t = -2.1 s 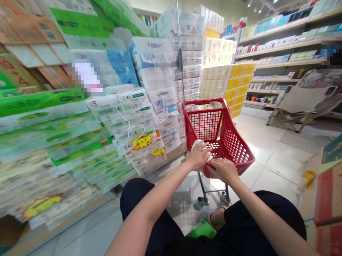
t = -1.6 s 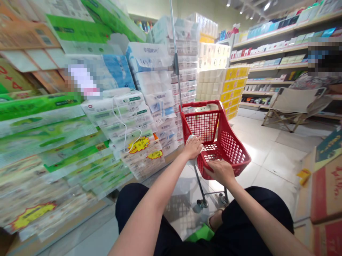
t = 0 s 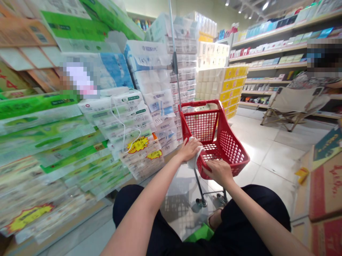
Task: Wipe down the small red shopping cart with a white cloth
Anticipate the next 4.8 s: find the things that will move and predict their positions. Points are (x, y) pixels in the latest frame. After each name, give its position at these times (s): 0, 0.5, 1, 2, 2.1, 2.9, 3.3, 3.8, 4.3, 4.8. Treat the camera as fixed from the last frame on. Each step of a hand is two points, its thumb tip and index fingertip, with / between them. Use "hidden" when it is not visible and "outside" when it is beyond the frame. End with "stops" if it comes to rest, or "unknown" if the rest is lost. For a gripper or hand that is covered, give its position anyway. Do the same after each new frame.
small red shopping cart: (213, 142) (213, 143) (211, 139) (211, 138) (211, 138) (211, 140) (211, 140) (217, 137) (209, 135) (208, 135)
white cloth: (193, 152) (195, 154) (191, 139) hidden hidden (189, 147) (190, 144) (199, 145) (203, 145) (187, 137)
left hand: (200, 149)/(204, 146) (203, 153)/(206, 149) (196, 152)/(198, 144) (212, 167)/(214, 167) (212, 168)/(215, 167) (210, 170)/(213, 168) (205, 160)/(207, 153) (214, 160)/(213, 155) (217, 153)/(221, 150) (203, 144)/(203, 140)
right hand: (205, 167)/(209, 169) (205, 167)/(206, 164) (199, 153)/(191, 144) unknown

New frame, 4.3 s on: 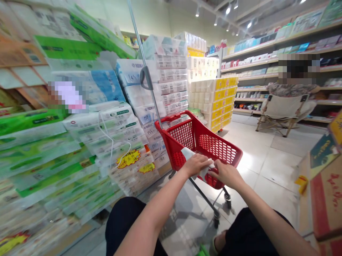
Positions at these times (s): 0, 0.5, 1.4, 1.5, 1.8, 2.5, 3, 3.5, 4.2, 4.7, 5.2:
white cloth: (194, 159) (178, 150) (184, 150) (186, 153) (186, 154) (170, 150) (163, 146) (177, 155) (197, 161) (174, 148) (172, 143)
left hand: (208, 167)/(212, 163) (194, 157)/(194, 153) (202, 160)/(200, 153) (201, 158)/(201, 154) (200, 158)/(202, 155) (187, 157)/(187, 150) (169, 149)/(175, 143) (184, 158)/(189, 154) (206, 170)/(214, 162) (180, 153)/(189, 147) (179, 146)/(185, 141)
right hand: (210, 171)/(215, 167) (207, 170)/(210, 170) (212, 167)/(213, 167) (213, 167)/(215, 168) (217, 167)/(217, 167) (210, 171)/(212, 171) (209, 171)/(212, 172) (209, 171)/(211, 172) (211, 169)/(216, 170) (212, 168)/(215, 169) (209, 164)/(211, 166)

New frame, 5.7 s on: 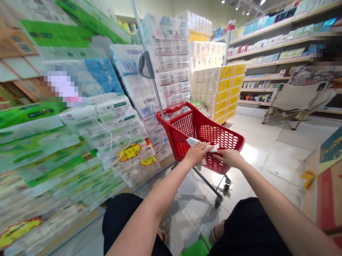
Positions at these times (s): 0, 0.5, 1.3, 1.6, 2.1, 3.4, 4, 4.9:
small red shopping cart: (201, 137) (201, 137) (194, 128) (194, 130) (196, 131) (200, 137) (200, 138) (201, 143)
white cloth: (199, 146) (191, 143) (185, 138) (183, 143) (193, 149) (221, 167) (219, 172) (233, 168)
left hand: (205, 153)/(215, 147) (203, 151)/(208, 145) (196, 143)/(198, 132) (178, 140)/(181, 124) (180, 142)/(180, 125) (185, 148)/(186, 135) (185, 147)/(186, 138) (186, 141)/(184, 141)
right hand: (215, 155)/(219, 157) (214, 156)/(218, 156) (194, 138)/(197, 127) (181, 136)/(183, 129) (194, 142)/(197, 144) (224, 164)/(222, 162) (223, 169)/(218, 165) (239, 165)/(236, 165)

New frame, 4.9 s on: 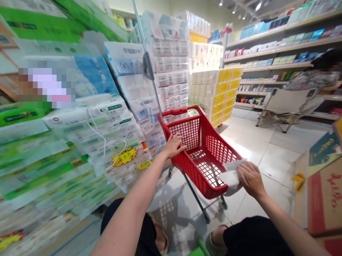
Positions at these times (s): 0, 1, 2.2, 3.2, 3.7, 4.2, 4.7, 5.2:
small red shopping cart: (200, 149) (192, 157) (193, 159) (193, 148) (190, 146) stops
white cloth: (232, 176) (210, 197) (214, 170) (198, 163) (194, 158) (202, 155) (201, 155) (187, 169)
left hand: (185, 147)/(182, 147) (178, 157)/(175, 143) (202, 203)/(194, 198) (182, 174)/(177, 172) (174, 176)/(170, 173) stops
right hand: (239, 173)/(236, 173) (214, 190)/(205, 184) (214, 161)/(209, 161) (196, 157)/(196, 156) (196, 151)/(194, 150) (201, 147)/(199, 143) (201, 147)/(198, 143) (181, 165)/(183, 163)

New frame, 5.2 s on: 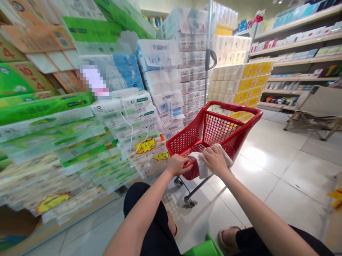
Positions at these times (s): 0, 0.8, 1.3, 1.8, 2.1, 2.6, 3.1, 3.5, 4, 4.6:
small red shopping cart: (211, 140) (215, 141) (216, 142) (215, 142) (216, 142) (216, 142) (215, 142) (218, 142) (219, 143) (222, 142)
white cloth: (206, 162) (224, 154) (213, 158) (232, 148) (221, 157) (212, 157) (229, 152) (227, 155) (198, 166) (226, 155)
left hand: (192, 166)/(186, 165) (182, 165)/(178, 165) (183, 166)/(180, 165) (183, 165)/(179, 165) (183, 165)/(178, 165) (184, 166)/(180, 165) (184, 166)/(178, 165) (183, 166)/(179, 165) (185, 165)/(180, 164) (187, 160)/(189, 155)
right hand: (200, 157)/(201, 156) (227, 148)/(221, 141) (214, 154)/(210, 147) (236, 145)/(230, 137) (226, 152)/(218, 145) (214, 156)/(208, 148) (234, 146)/(227, 140) (229, 152)/(222, 144) (205, 162)/(197, 154) (228, 148)/(223, 142)

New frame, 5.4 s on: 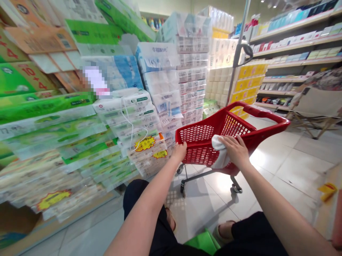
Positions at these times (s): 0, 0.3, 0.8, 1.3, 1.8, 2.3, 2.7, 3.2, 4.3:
small red shopping cart: (226, 140) (225, 140) (225, 140) (225, 139) (225, 139) (225, 140) (221, 138) (228, 137) (217, 137)
white cloth: (221, 150) (229, 147) (224, 150) (208, 153) (202, 151) (222, 151) (203, 151) (225, 147) (225, 147)
left hand: (184, 150)/(185, 146) (184, 148)/(186, 146) (183, 149)/(184, 146) (185, 151)/(185, 147) (186, 153)/(187, 148) (185, 154)/(186, 148) (188, 152)/(189, 148) (197, 156)/(198, 152) (204, 158)/(205, 153)
right hand: (227, 146)/(219, 138) (235, 143)/(228, 135) (230, 145)/(221, 137) (213, 150)/(206, 142) (208, 153)/(202, 144) (229, 150)/(221, 139) (207, 153)/(201, 143) (230, 149)/(224, 140) (229, 145)/(222, 138)

